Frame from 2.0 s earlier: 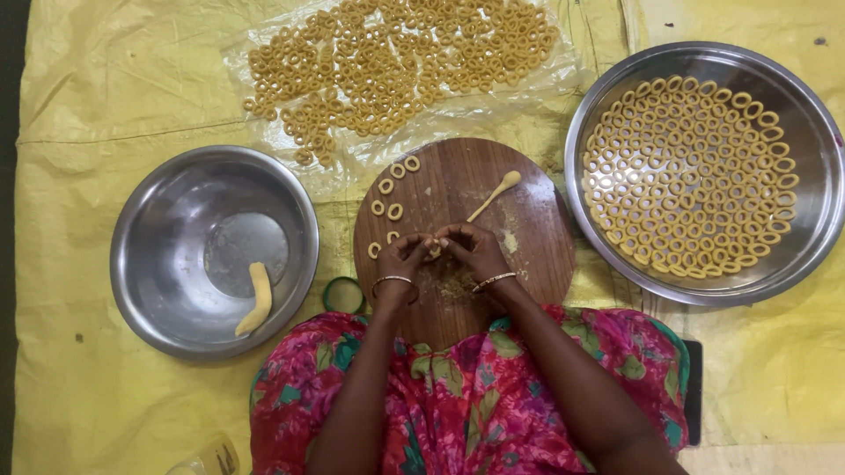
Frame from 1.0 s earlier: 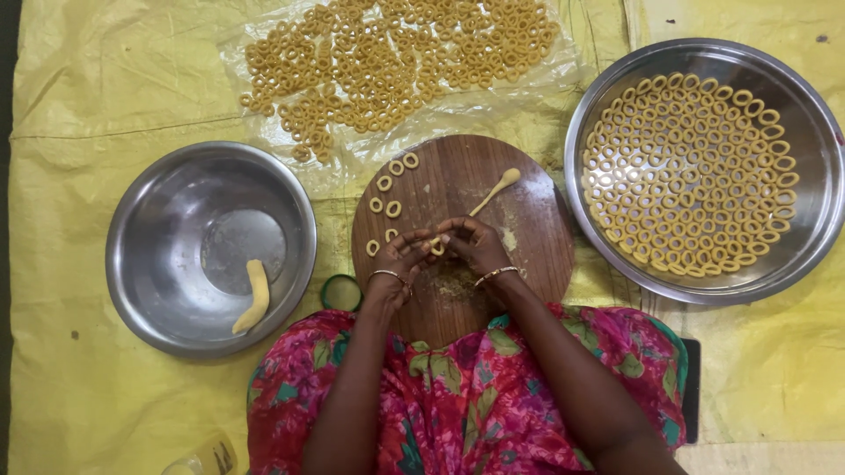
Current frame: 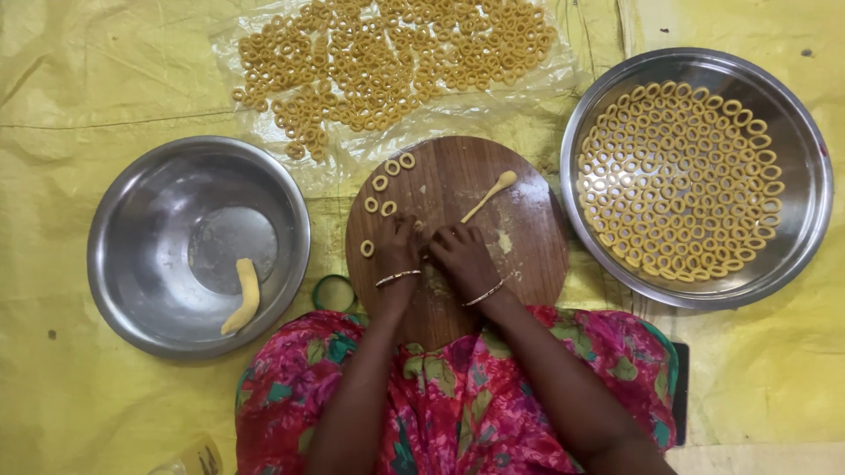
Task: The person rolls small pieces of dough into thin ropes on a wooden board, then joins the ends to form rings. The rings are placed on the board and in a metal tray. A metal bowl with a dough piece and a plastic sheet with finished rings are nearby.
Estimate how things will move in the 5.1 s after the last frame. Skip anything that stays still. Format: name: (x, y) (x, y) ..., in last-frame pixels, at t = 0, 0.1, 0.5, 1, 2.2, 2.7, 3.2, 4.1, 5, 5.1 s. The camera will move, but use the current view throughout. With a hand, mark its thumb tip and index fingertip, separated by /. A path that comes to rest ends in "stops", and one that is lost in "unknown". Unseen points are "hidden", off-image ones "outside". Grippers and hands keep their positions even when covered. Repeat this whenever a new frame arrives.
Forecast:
dough rope with a thick end: (487, 197) (489, 196) (482, 197) (480, 194) (491, 187) (494, 180) (501, 180) stops
small dough ring: hidden hidden hidden hidden (452, 219) (448, 216) (448, 211) (461, 214) (421, 190) (421, 190)
left hand: (418, 232)/(414, 215) (417, 232)/(412, 212) (436, 227)/(449, 235) (446, 215)/(447, 214) (454, 219)/(451, 216) (445, 215)/(437, 210) (442, 207)/(440, 201) (449, 209)/(450, 207) (415, 196)/(415, 178) (414, 195)/(412, 172)
right hand: (433, 261)/(429, 248) (437, 254)/(438, 242) (454, 256)/(453, 241) (469, 221)/(470, 213) (470, 220)/(463, 205) (462, 221)/(459, 208) (466, 213)/(465, 203) (467, 210)/(466, 203) (470, 223)/(460, 208) (464, 228)/(454, 210)

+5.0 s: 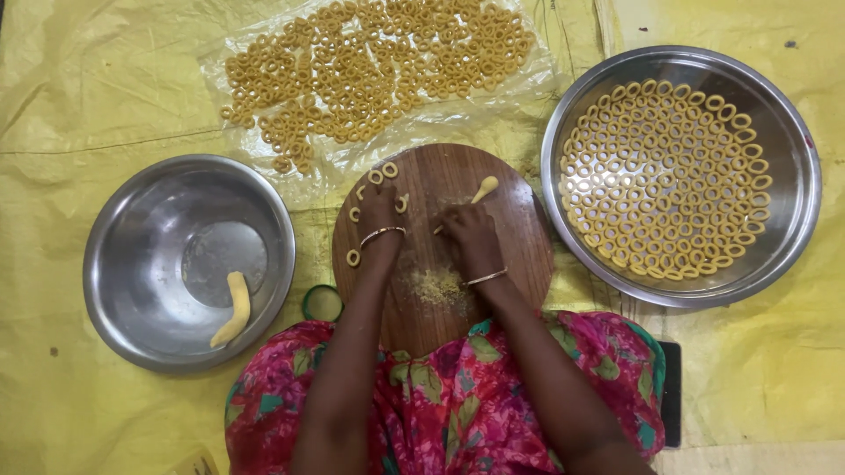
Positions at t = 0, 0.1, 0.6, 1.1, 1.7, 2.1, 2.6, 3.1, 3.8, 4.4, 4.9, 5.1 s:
small dough ring: hidden hidden hidden hidden hidden (466, 205) (432, 208) (446, 219) (457, 221) (429, 174) (423, 163) (423, 163)
left hand: (396, 209)/(395, 191) (395, 208)/(391, 185) (441, 204)/(456, 217) (457, 196)/(460, 198) (472, 200)/(468, 199) (470, 205)/(466, 202) (423, 204)/(421, 199) (438, 213)/(443, 212) (448, 217)/(450, 215) (424, 171)/(425, 162) (421, 180)/(416, 168) (397, 233)/(394, 219)
right hand: (452, 235)/(441, 220) (446, 239)/(435, 222) (461, 221)/(460, 207) (484, 210)/(488, 200) (486, 209)/(483, 196) (481, 213)/(475, 196) (471, 213)/(466, 200) (456, 216)/(454, 210) (463, 216)/(465, 208) (504, 200)/(501, 193) (490, 216)/(476, 194) (494, 216)/(488, 196)

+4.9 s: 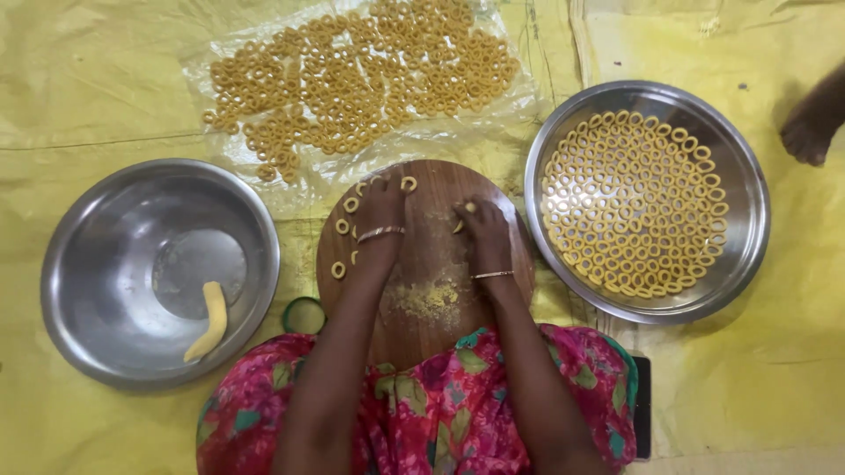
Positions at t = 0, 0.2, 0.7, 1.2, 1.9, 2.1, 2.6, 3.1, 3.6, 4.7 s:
dough rope with a thick end: (466, 214) (464, 217) hidden hidden hidden hidden hidden hidden (428, 264) hidden
left hand: (403, 193)/(398, 180) (380, 246)/(377, 231) (375, 297)/(374, 285) (390, 300)/(379, 276) (402, 306)/(382, 273) (411, 324)/(388, 276) (403, 289)/(385, 267) (401, 288)/(381, 272) (402, 285)/(379, 269) (401, 291)/(382, 275)
right hand: (470, 230)/(457, 209) (474, 230)/(469, 211) (457, 278)/(455, 259) (433, 285)/(436, 247) (428, 305)/(452, 266) (427, 238)/(445, 200) (421, 286)/(434, 241) (416, 219)/(424, 178) (438, 282)/(443, 246) (418, 242)/(427, 201)

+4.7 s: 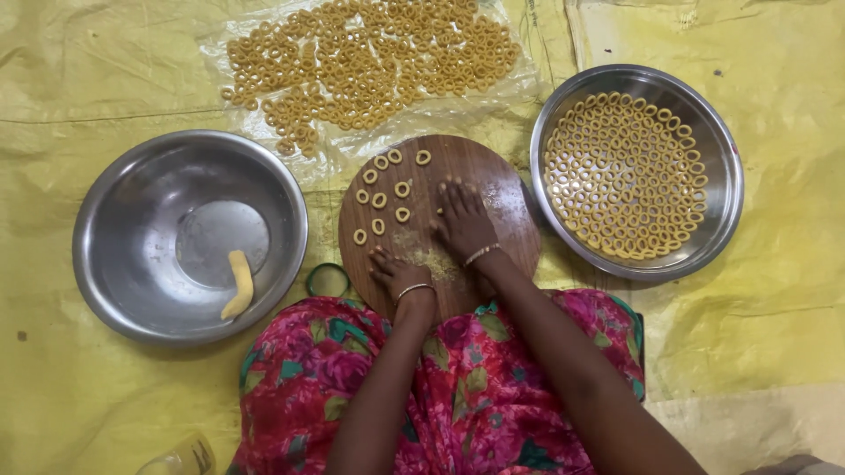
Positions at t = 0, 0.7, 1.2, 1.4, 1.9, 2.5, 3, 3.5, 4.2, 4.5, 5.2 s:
dough rope with a thick end: hidden (470, 225) (463, 216) (463, 237) (459, 232) (459, 241) (451, 232) (450, 226) (455, 235) (454, 224) (458, 217)
right hand: (433, 226)/(442, 188) (432, 253)/(433, 218) (423, 239)/(425, 206) (430, 276)/(426, 240) (429, 266)/(430, 230) (427, 277)/(434, 239) (428, 255)/(438, 219) (431, 240)/(443, 205) (440, 264)/(452, 226) (442, 243)/(458, 207) (451, 224)/(468, 191)

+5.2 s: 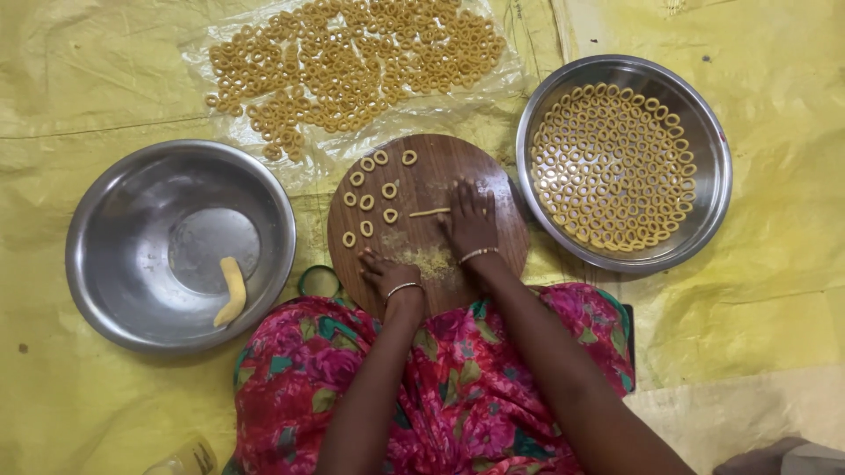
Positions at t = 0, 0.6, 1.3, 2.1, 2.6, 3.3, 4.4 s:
dough rope with a thick end: (446, 210) (454, 232) (450, 230) (433, 242) (422, 239) (424, 250) (428, 237)
left hand: (403, 281)/(386, 263) (402, 278)/(385, 261) (408, 280)/(388, 260) (403, 275)/(385, 257) (408, 276)/(386, 258) (423, 279)/(390, 262) (404, 278)/(384, 260)
right hand: (440, 218)/(455, 184) (477, 243)/(475, 224) (478, 241)/(475, 225) (454, 264)/(446, 231) (426, 262)/(424, 226) (430, 282)/(423, 247) (435, 266)/(440, 226)

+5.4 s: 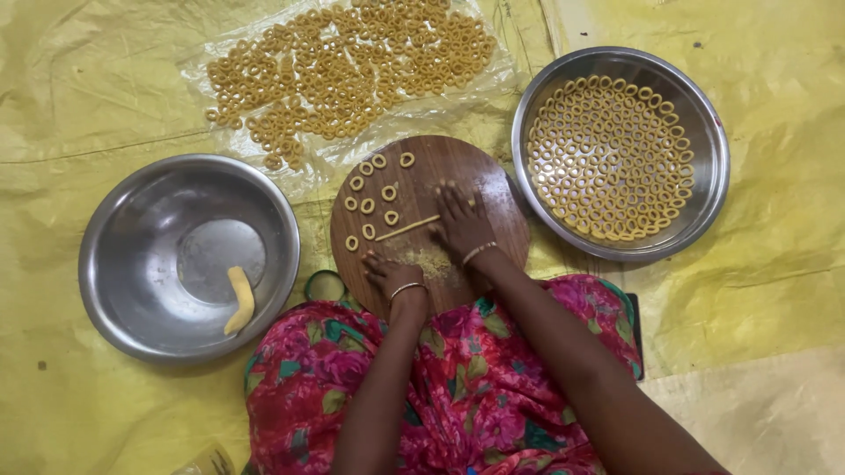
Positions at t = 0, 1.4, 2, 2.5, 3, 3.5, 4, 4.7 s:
dough rope with a thick end: (425, 222) (438, 236) (434, 233) (435, 230) (447, 225) (427, 243) (420, 241) (413, 236)
left hand: (405, 285)/(387, 262) (408, 283)/(385, 257) (407, 284)/(386, 259) (389, 259)/(391, 248) (408, 240)/(413, 228) (390, 256)/(387, 246) (383, 269)/(388, 252) (372, 267)/(373, 255)
right hand: (432, 227)/(438, 190) (463, 262)/(466, 224) (456, 257)/(462, 218) (477, 225)/(477, 213) (478, 229)/(478, 218) (456, 240)/(452, 228) (431, 257)/(434, 219) (423, 245)/(426, 206)

